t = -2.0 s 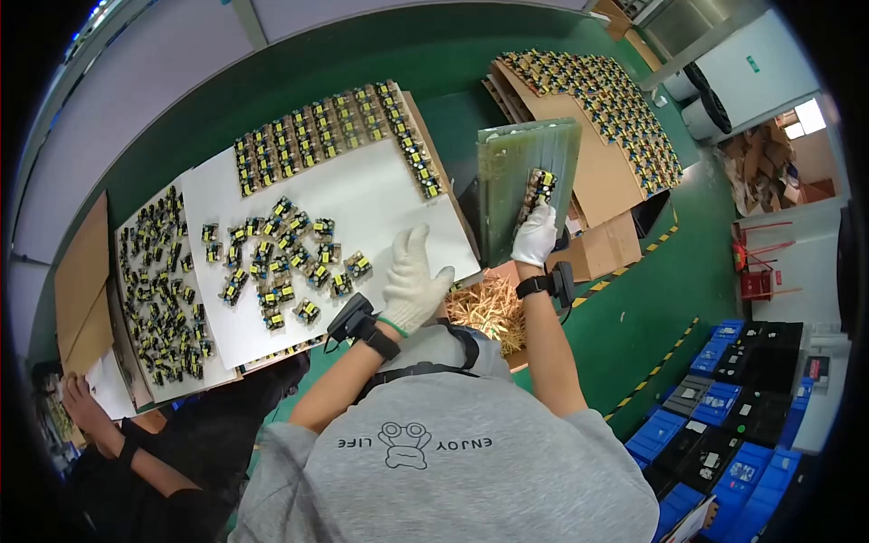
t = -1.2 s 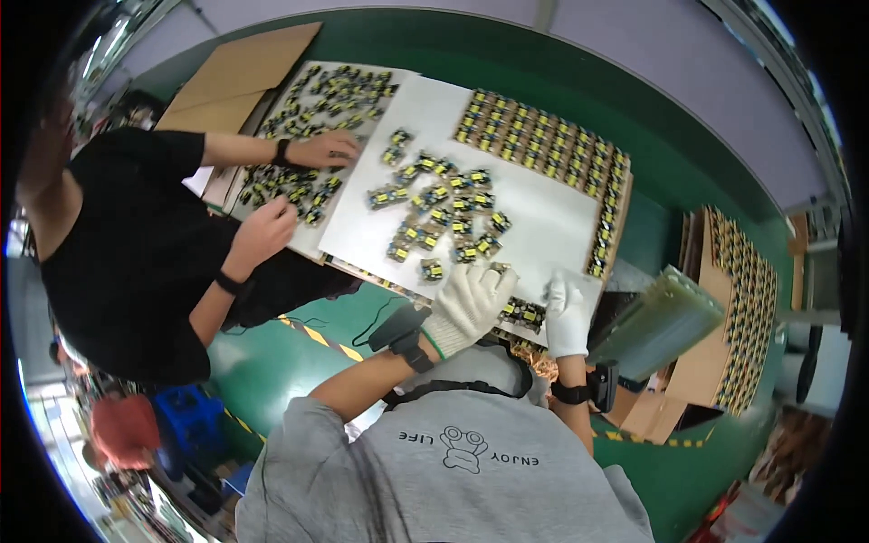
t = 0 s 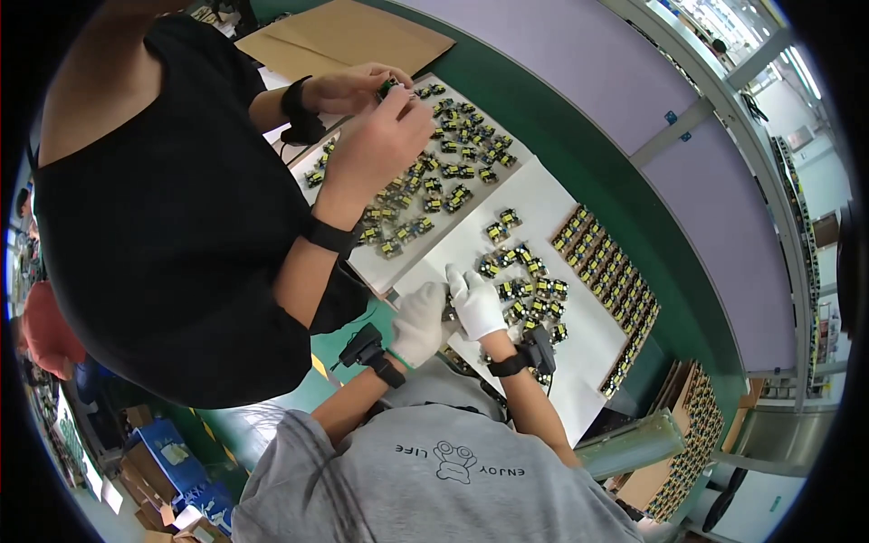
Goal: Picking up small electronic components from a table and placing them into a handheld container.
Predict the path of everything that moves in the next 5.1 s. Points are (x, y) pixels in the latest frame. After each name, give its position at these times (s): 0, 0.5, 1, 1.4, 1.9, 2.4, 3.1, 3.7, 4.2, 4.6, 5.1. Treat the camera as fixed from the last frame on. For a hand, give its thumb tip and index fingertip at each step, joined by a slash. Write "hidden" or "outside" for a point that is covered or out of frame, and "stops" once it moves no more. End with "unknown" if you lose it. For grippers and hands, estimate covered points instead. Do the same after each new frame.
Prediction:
circuit board strip with yellow transformers: (448, 304) (438, 290) hidden hidden hidden hidden hidden hidden hidden hidden hidden
circuit board strip with yellow transformers: (619, 371) (619, 371) (619, 371) (619, 371) (619, 371) (621, 374) (609, 372) (614, 456) (613, 456) (612, 456) (600, 454)
left hand: (453, 316)/(442, 295) (437, 297)/(416, 248) (456, 304)/(437, 252) (456, 301)/(437, 248) (437, 285)/(440, 246) (443, 289)/(440, 252) (436, 291)/(424, 268) (450, 304)/(441, 281) (443, 287)/(413, 264) (468, 310)/(451, 284) (578, 422)/(602, 407)
right hand: (455, 276)/(453, 278) (441, 256)/(453, 264) (443, 266)/(445, 277) (467, 239)/(469, 242) (477, 224)/(483, 223) (623, 372)/(630, 385) (590, 377)/(599, 384) (612, 460)/(607, 459) (606, 455)/(605, 460) (614, 460)/(607, 461) (605, 458)/(597, 458)

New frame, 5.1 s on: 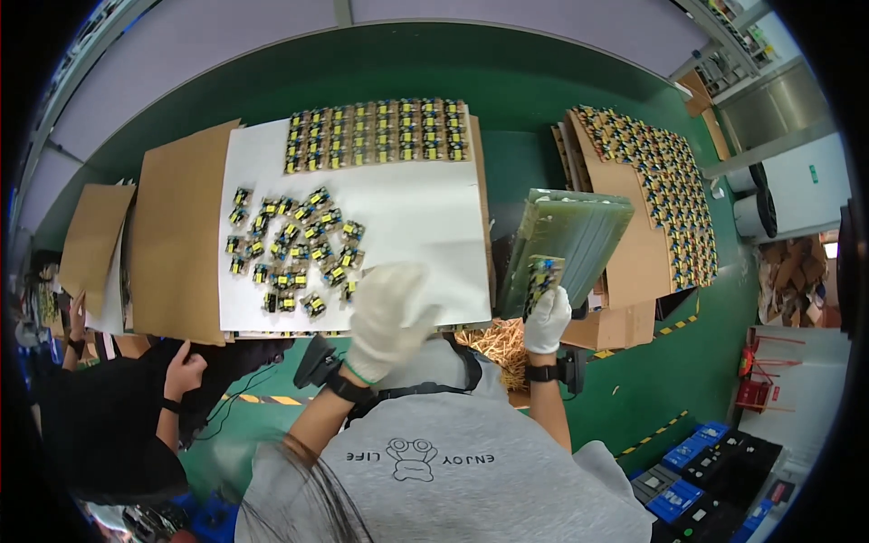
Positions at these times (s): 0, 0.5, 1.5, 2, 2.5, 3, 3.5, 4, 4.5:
circuit board strip with yellow transformers: (543, 285) (471, 278) (567, 275) (470, 283) (362, 287) (354, 271) (324, 268) hidden hidden
left hand: (425, 300)/(421, 268) (453, 301)/(446, 276) (481, 313)/(465, 265) (490, 320)/(465, 272) (388, 303)/(355, 274) (373, 291)/(343, 241) (363, 267)/(315, 219) (350, 268)/(328, 223) (340, 251)/(303, 216)
right hand: (548, 287)/(544, 291) (533, 283)/(531, 265) (566, 281)/(567, 284) (498, 287)/(486, 283) (385, 234)/(388, 269) (399, 216)/(410, 219) (381, 199)/(382, 229) (358, 229)/(362, 225) (372, 193)/(369, 223)

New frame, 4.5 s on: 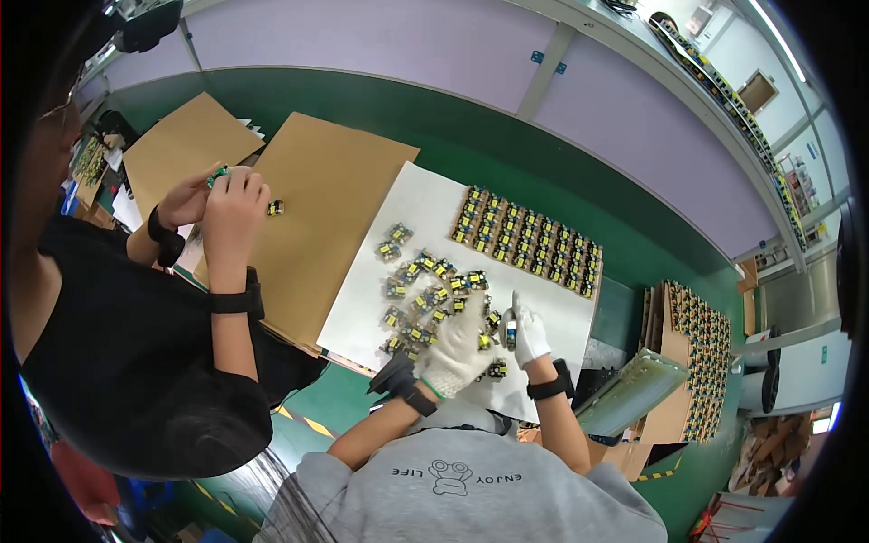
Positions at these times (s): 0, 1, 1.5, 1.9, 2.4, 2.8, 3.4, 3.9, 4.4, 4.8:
circuit board strip with yellow transformers: (591, 270) (593, 279) (596, 268) (609, 353) (618, 415) (615, 415) (599, 428) (619, 416) stops
left hand: (490, 336)/(479, 294) (369, 285)/(336, 273) (408, 300)/(386, 275) (442, 321)/(426, 292) (512, 357)/(505, 329) (541, 393)/(540, 366) (567, 432)/(575, 415) (569, 410)/(597, 371) (561, 412)/(575, 368) (559, 421)/(573, 376)
right hand: (521, 296)/(505, 318) (582, 276)/(593, 284) (590, 264)/(591, 266) (604, 351)/(605, 350) (610, 416)/(609, 422) (615, 414)/(608, 420) (617, 438)/(640, 440) (606, 416)/(608, 420) (611, 416)/(609, 416) (619, 415)/(612, 417)

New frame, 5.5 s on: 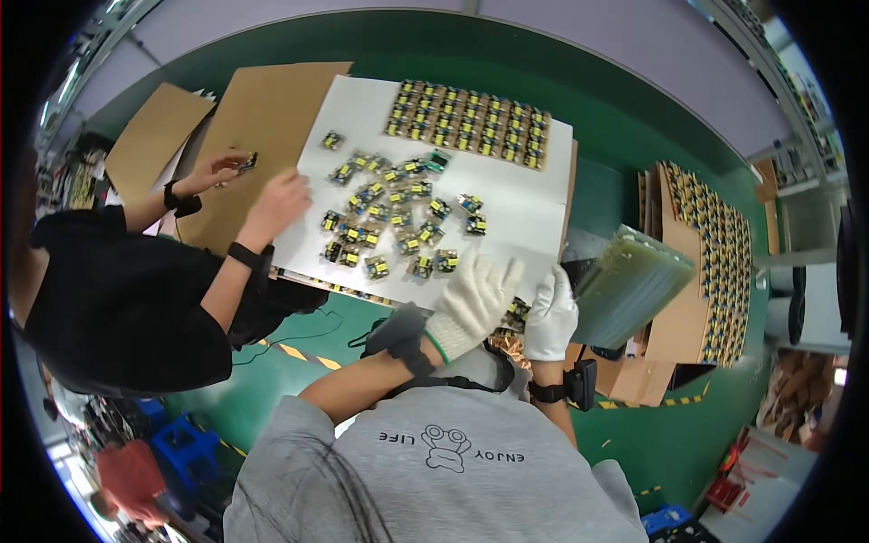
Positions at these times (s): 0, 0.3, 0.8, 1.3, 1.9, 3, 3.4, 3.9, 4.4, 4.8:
circuit board strip with yellow transformers: (513, 315) (478, 284) (428, 262) (424, 255) hidden hidden hidden hidden hidden hidden
circuit board strip with yellow transformers: (536, 140) (536, 140) (536, 140) (536, 140) (536, 140) (528, 136) (546, 145) (574, 255) (624, 313) (626, 312)
left hand: (490, 298)/(505, 277) (474, 290)/(458, 265) (425, 273)/(405, 239) (428, 257)/(415, 242) (319, 243)/(298, 219) (294, 245)/(270, 232) (311, 252)/(291, 237) (364, 242)/(351, 209) (432, 264)/(432, 233) (450, 272)/(447, 245)
right hand: (542, 282)/(542, 278) (503, 247)/(493, 279) (503, 249)/(515, 246) (452, 217)/(444, 236) (313, 187)/(326, 183) (534, 119)/(559, 132) (544, 136)/(550, 139) (578, 249)/(579, 251) (613, 312)/(621, 316) (625, 309)/(625, 312)

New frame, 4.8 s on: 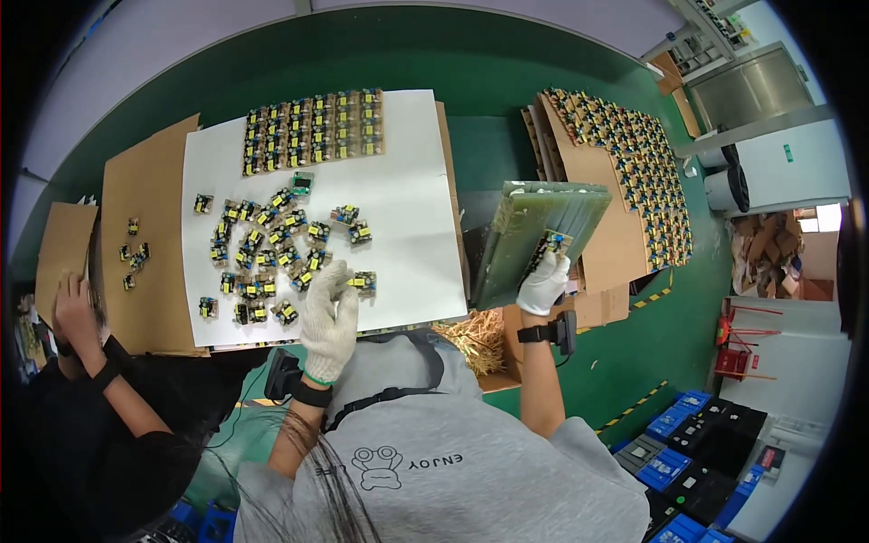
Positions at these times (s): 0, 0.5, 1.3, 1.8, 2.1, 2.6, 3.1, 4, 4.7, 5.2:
circuit board strip with yellow transformers: (549, 257) (525, 271) (495, 299) (477, 309) (553, 265) (529, 283) (543, 257) (534, 270) (353, 319) (249, 323)
left hand: (350, 292)/(337, 267) (461, 310)/(448, 266) (458, 307)/(457, 299) (467, 326)/(479, 278) (460, 304)/(430, 243) (445, 300)/(420, 251) (444, 302)/(419, 256) (447, 302)/(424, 260) (368, 321)/(341, 308) (266, 329)/(241, 328)
right hand: (547, 253)/(549, 255) (548, 270)/(540, 252) (512, 296)/(529, 281) (479, 316)/(483, 301) (537, 271)/(546, 268) (532, 282)/(531, 283) (531, 262)/(541, 264) (546, 276)/(532, 264) (336, 285)/(356, 285) (235, 291)/(243, 293)

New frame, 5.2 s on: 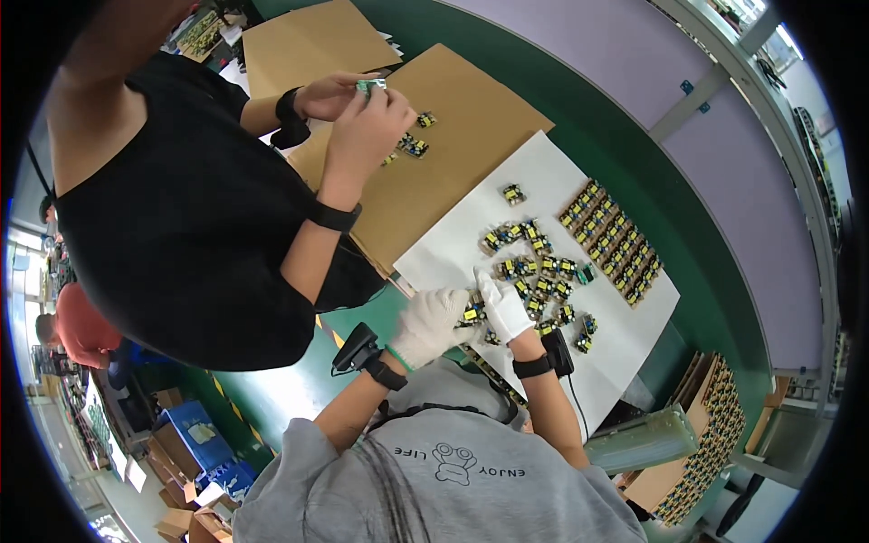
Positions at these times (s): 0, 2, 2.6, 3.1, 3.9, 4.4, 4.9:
circuit board strip with yellow transformers: (644, 281) (640, 271) (645, 286) (643, 385) (605, 459) (622, 434) (603, 414)
left hand: (475, 327)/(459, 305) (445, 265)/(434, 240) (462, 256)/(454, 232) (491, 268)/(483, 232) (542, 350)/(551, 321) (573, 452)/(608, 408) (583, 446)/(593, 404)
right hand: (479, 277)/(471, 278) (636, 263)/(638, 273) (641, 269)/(644, 280) (653, 379)/(646, 379) (608, 458)/(600, 466) (618, 436)/(609, 438) (640, 440)/(623, 445)

